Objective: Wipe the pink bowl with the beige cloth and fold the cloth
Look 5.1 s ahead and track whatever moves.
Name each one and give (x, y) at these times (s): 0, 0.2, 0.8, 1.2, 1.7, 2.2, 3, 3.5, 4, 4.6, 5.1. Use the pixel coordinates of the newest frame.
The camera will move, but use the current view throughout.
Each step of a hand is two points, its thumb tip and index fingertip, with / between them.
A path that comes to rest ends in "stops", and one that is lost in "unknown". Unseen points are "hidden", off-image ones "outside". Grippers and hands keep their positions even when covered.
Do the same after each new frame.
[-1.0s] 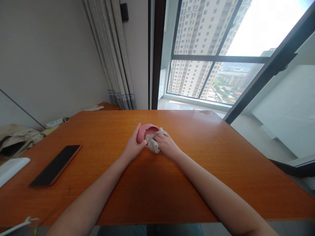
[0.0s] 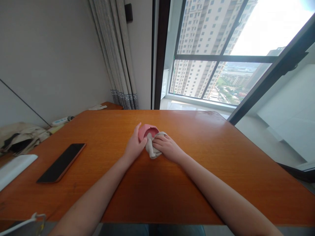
pink faceted bowl: (147, 132) (146, 131) (148, 133) (150, 133) (152, 131) (153, 130) (151, 132) (151, 133) (154, 140) (157, 136) (152, 134)
beige cloth: (153, 146) (154, 146) (154, 146) (155, 146) (157, 144) (156, 143) (156, 145) (155, 147) (175, 128) (170, 131) (164, 134)
left hand: (146, 138)/(141, 124) (145, 138)/(142, 124) (148, 138)/(145, 126) (149, 137)/(142, 126) (152, 137)/(142, 127) (151, 136)/(143, 125) (149, 137)/(146, 129) (149, 138)/(146, 130) (148, 139)/(149, 133) (146, 132)/(152, 132) (150, 134)/(150, 127)
right hand: (155, 148)/(151, 146) (156, 148)/(151, 145) (155, 148)/(153, 147) (155, 147)/(154, 146) (156, 145)/(155, 145) (156, 145)/(156, 145) (156, 146)/(154, 145) (156, 149)/(154, 147) (167, 135)/(165, 133) (164, 138)/(164, 130) (160, 139)/(161, 129)

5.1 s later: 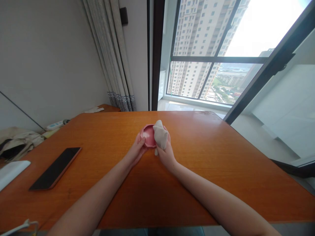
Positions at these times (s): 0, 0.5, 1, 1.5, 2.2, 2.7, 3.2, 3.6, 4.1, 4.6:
right hand: (157, 140)/(157, 131) (155, 140)/(155, 132) (154, 143)/(152, 133) (155, 146)/(151, 136) (157, 146)/(152, 139) (159, 140)/(157, 131) (159, 138)/(159, 132) (159, 136)/(156, 133) stops

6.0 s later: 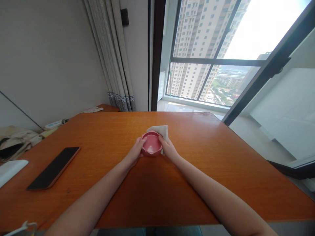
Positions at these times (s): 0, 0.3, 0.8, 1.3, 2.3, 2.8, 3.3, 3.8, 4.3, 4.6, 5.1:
pink faceted bowl: (152, 144) (145, 137) (144, 137) (145, 139) (193, 131) (196, 133) (199, 134) stops
beige cloth: (161, 133) (154, 149) (153, 150) (156, 146) (152, 146) (152, 147) (154, 150) (145, 143) (151, 138) stops
left hand: (146, 137)/(148, 136) (141, 135)/(141, 132) (138, 133)/(140, 132) (137, 133)/(142, 132) (157, 162)/(155, 158) (151, 159)/(152, 159) (147, 141)/(146, 141) (124, 135)/(123, 135) (132, 138)/(128, 140) stops
right hand: (160, 134)/(157, 132) (155, 138)/(151, 135) (155, 137)/(150, 136) (157, 136)/(152, 136) (200, 128)/(198, 126) unknown

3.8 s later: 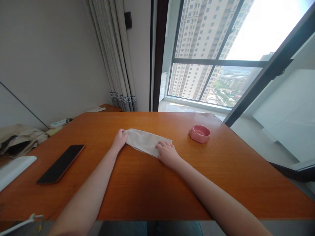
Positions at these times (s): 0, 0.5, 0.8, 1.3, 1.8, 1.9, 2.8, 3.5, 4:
beige cloth: (147, 142) (153, 137) (153, 137) (153, 137) (153, 139) (153, 139) (149, 139) (152, 138) (154, 140)
left hand: (127, 134)/(126, 134) (135, 137)/(131, 139) (133, 136)/(131, 140) (134, 137)/(131, 140) (140, 137)/(141, 133) (146, 141)/(147, 136) (129, 134)/(126, 135) (161, 147)/(164, 142) (147, 136)/(148, 133)
right hand: (159, 154)/(155, 148) (173, 140)/(173, 135) (175, 137)/(173, 137) (176, 138)/(174, 135) (168, 136)/(168, 133) (163, 139)/(163, 133) (163, 141)/(166, 135) (162, 144)/(160, 138) (155, 146)/(155, 144)

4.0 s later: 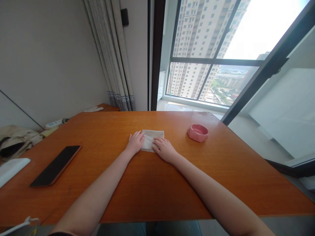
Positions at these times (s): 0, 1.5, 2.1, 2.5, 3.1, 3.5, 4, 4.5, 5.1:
pink faceted bowl: (198, 132) (198, 132) (197, 131) (172, 128) (119, 129) (113, 131) stops
beige cloth: (151, 140) (220, 160) (220, 160) (220, 160) (220, 160) (203, 160) (159, 159) (131, 158) (92, 159)
left hand: (145, 136)/(145, 133) (157, 157)/(162, 153) (159, 148)/(159, 150) (156, 144)/(160, 136) (123, 137)/(120, 139) (118, 137)/(114, 139) (151, 152)/(155, 144) (129, 166)/(135, 158) (129, 151)/(128, 149)
right hand: (153, 146)/(153, 144) (155, 152)/(146, 145) (193, 133)/(196, 130) (173, 138)/(174, 139) (188, 136)/(187, 136) (196, 150)/(198, 152) (164, 137)/(162, 137) (172, 137)/(169, 136) (161, 142)/(159, 139)

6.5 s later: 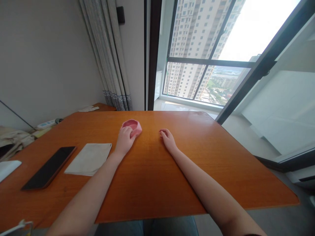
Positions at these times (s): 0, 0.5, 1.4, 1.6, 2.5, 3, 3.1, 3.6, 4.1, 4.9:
pink faceted bowl: (132, 128) (155, 140) (156, 140) (156, 140) (152, 135) (149, 133) (148, 134) (145, 133) stops
beige cloth: (89, 159) (89, 159) (94, 158) (108, 154) (154, 136) (150, 138) stops
left hand: (137, 134)/(134, 136) (157, 149)/(157, 147) (92, 156)/(79, 159) (106, 149)/(100, 144) (150, 138)/(152, 134) (145, 134)/(142, 127) (145, 135)/(143, 128) (145, 135)/(142, 126) (144, 134)/(140, 125) (147, 137)/(139, 124)
right hand: (162, 133)/(160, 132) (160, 134)/(157, 130) (170, 129)/(167, 126) (167, 128)/(167, 122) (152, 148)/(152, 146) (149, 144)/(147, 145) (148, 146)/(146, 147) (151, 144)/(149, 145) unknown

